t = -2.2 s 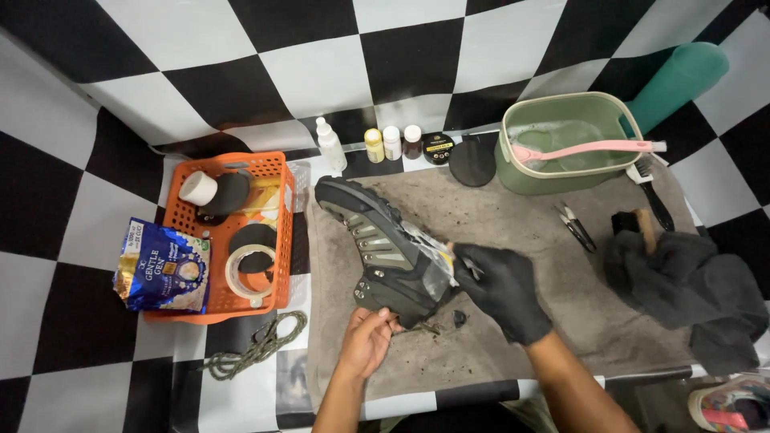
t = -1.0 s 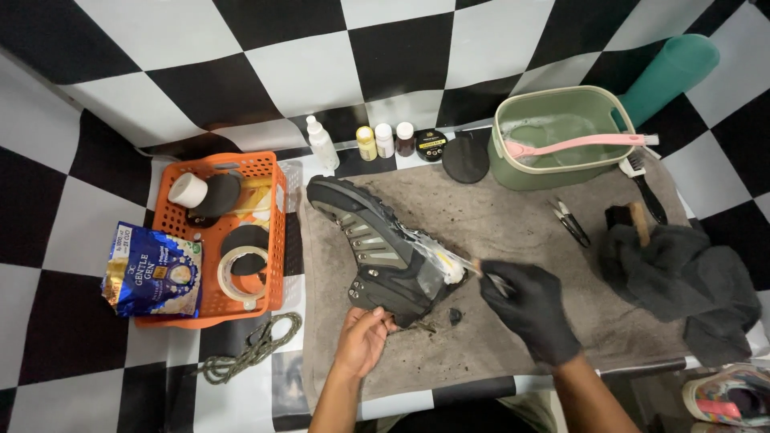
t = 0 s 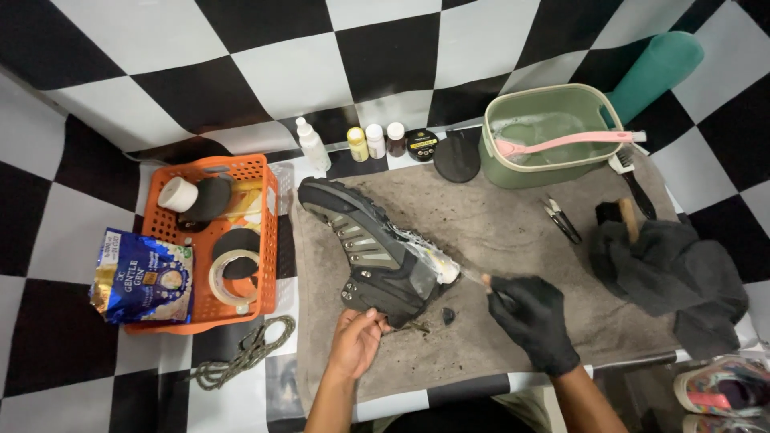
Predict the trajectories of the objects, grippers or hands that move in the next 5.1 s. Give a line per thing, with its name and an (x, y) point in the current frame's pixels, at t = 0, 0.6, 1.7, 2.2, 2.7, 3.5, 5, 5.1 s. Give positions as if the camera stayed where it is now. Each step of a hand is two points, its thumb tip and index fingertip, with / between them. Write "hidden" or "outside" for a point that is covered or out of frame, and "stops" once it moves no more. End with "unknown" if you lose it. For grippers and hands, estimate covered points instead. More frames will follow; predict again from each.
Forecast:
gray and black hiking boot: (374, 253) (372, 253) (378, 250) (382, 258) (371, 254) (388, 251) (396, 249) (398, 250)
clear-handled toothbrush: (474, 277) (464, 272) (553, 164) (565, 167) (511, 232) (503, 251) (485, 263) (472, 277)
left hand: (376, 311)/(376, 318) (373, 312)/(357, 330) (413, 312)/(376, 332) (367, 273)/(357, 266) (357, 249)/(333, 242) (396, 237)/(373, 228) (406, 236)/(380, 231) (408, 234)/(380, 233)
right hand: (490, 292)/(485, 279) (484, 285)/(475, 272) (575, 160)/(567, 183) (593, 186)/(575, 179) (537, 251)/(534, 228) (528, 245)/(528, 233) (491, 234)/(501, 243) (479, 248)/(490, 254)

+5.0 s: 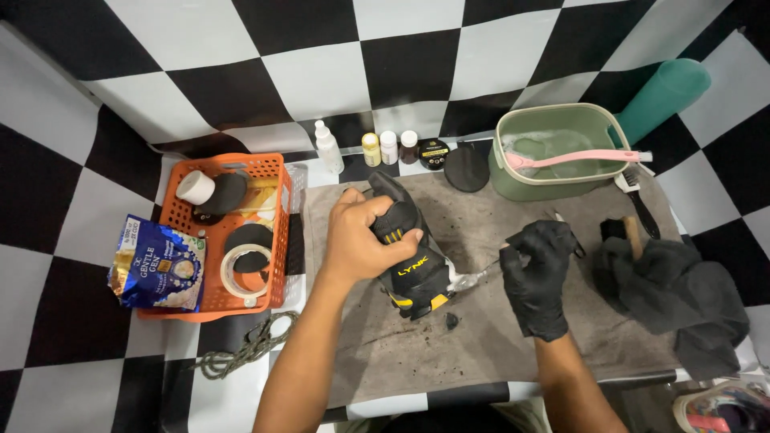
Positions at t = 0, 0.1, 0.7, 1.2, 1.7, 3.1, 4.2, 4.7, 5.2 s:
clear-handled toothbrush: (491, 268) (478, 281) (498, 260) (471, 279) (493, 268) (492, 262) (476, 279) (484, 262) (479, 274)
left hand: (418, 237)/(392, 231) (420, 235)/(392, 233) (425, 234)/(396, 231) (424, 231)/(396, 229) (416, 228)/(391, 229) (424, 225)/(399, 230) (428, 225)/(398, 230) (413, 228)/(388, 231) (405, 226)/(382, 231)
right hand: (499, 241)/(507, 250) (487, 253)/(496, 260) (515, 230)/(520, 243) (479, 257)/(491, 264) (510, 238)/(516, 249) (503, 241)/(515, 242) (494, 252)/(507, 268) (497, 229)/(515, 242) (491, 238)/(504, 250)

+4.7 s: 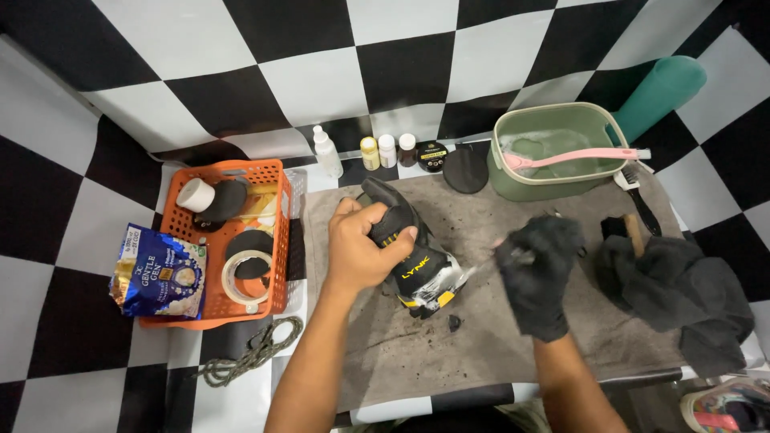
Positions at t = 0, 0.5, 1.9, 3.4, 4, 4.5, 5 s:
gray and black hiking boot: (410, 251) (404, 250) (414, 246) (404, 254) (404, 253) (396, 257) (390, 259)
clear-handled toothbrush: (484, 265) (480, 276) (475, 287) (473, 268) (479, 268) (466, 304) (467, 282)
left hand: (412, 232)/(388, 235) (404, 230)/(382, 236) (413, 223)/(390, 232) (396, 225)/(381, 240) (421, 297)/(380, 244) (392, 218)/(377, 236) (396, 231)/(372, 237)
right hand: (496, 231)/(514, 244) (490, 240)/(504, 252) (502, 251)/(516, 267) (482, 236)/(497, 239) (486, 239)/(499, 250) (466, 293)/(482, 277) (473, 270)/(486, 255)

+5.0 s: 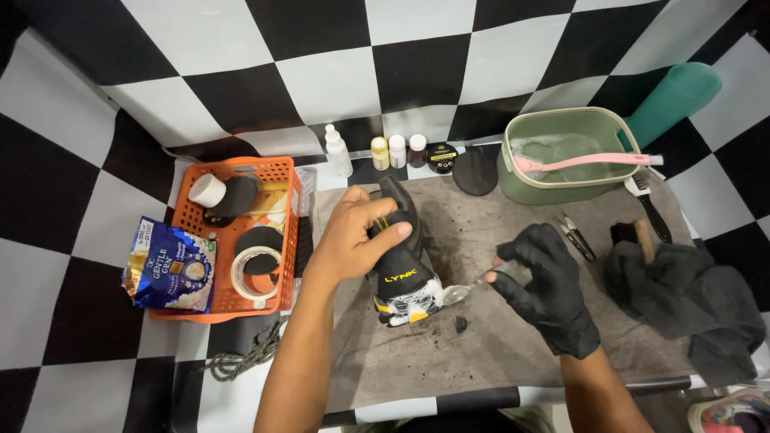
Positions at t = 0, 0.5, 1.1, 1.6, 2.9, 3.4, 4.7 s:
gray and black hiking boot: (401, 257) (398, 260) (393, 262) (394, 262) (413, 261) (424, 259) (432, 254)
clear-handled toothbrush: (478, 283) (440, 267) (447, 259) (451, 264) (472, 288) (454, 294) (465, 272)
left hand: (408, 230)/(383, 236) (403, 217)/(381, 241) (399, 220)/(377, 244) (403, 224)/(380, 245) (424, 217)/(400, 243) (434, 213)/(410, 239) (437, 207)/(410, 234)
right hand: (484, 270)/(497, 257) (445, 256)/(467, 235) (450, 246)/(465, 229) (452, 252)/(466, 233) (484, 287)/(492, 278) (476, 295)/(482, 290) (483, 269)/(495, 266)

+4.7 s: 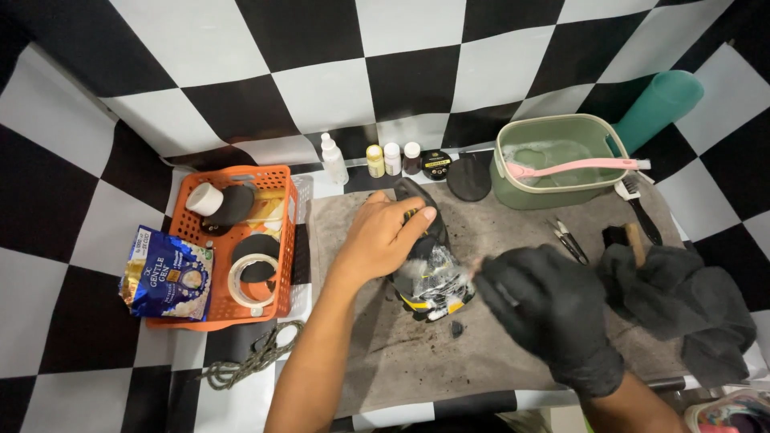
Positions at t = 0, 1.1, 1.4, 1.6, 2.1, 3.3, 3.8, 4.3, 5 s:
gray and black hiking boot: (426, 256) (420, 260) (421, 259) (422, 260) (421, 259) (404, 263) (402, 265) (403, 265) (422, 261)
clear-handled toothbrush: (457, 272) (457, 268) (459, 264) (457, 258) (465, 273) (457, 265) (455, 255) (451, 252) (477, 279)
left hand: (430, 210)/(404, 237) (428, 221)/(414, 244) (426, 222)/(416, 242) (429, 225)/(423, 243) (427, 223)/(418, 245) (408, 223)/(419, 233) (416, 228)/(414, 245) (417, 225)/(406, 249) (440, 224)/(412, 248)
right hand: (474, 269)/(487, 266) (480, 265)/(485, 254) (481, 266)/(484, 252) (484, 259)/(484, 245) (485, 274)/(495, 264) (473, 252)/(480, 246) (472, 246)/(481, 236) (471, 241)/(482, 232) (491, 278)/(497, 267)

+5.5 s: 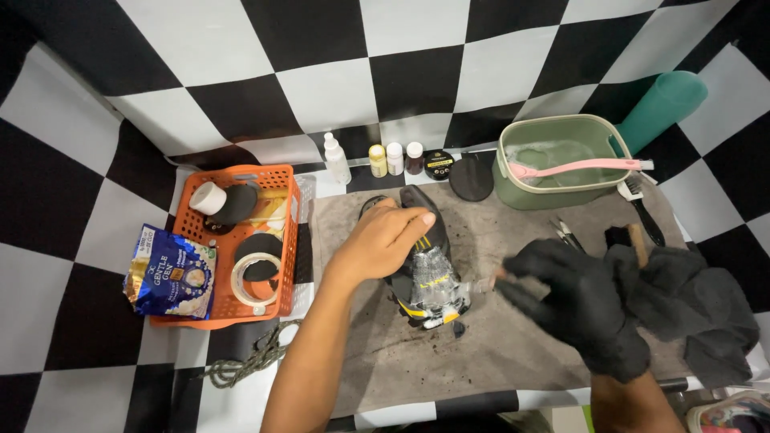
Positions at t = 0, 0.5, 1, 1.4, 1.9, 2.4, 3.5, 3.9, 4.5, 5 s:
gray and black hiking boot: (421, 259) (404, 262) (364, 274) (370, 278) (385, 266) (376, 281) (419, 246) stops
clear-handled toothbrush: (485, 285) (466, 271) (558, 165) (563, 170) (568, 176) (565, 230) (495, 275) (501, 279) (454, 285) (423, 274)
left hand: (428, 218)/(415, 244) (404, 220)/(400, 243) (333, 248)/(325, 272) (345, 263)/(331, 285) (359, 288)/(344, 304) (374, 364)/(353, 343) (386, 272)/(394, 262) (390, 278)/(393, 262) (385, 262)/(391, 255) (383, 260)/(383, 268)
right hand: (495, 279)/(500, 267) (487, 264)/(493, 255) (586, 185)/(585, 172) (570, 159)/(572, 169) (591, 182)/(582, 169) (575, 266)/(568, 248) (512, 292)/(511, 280) (511, 290)/(511, 283) (476, 294)/(475, 278) (446, 278)/(436, 269)

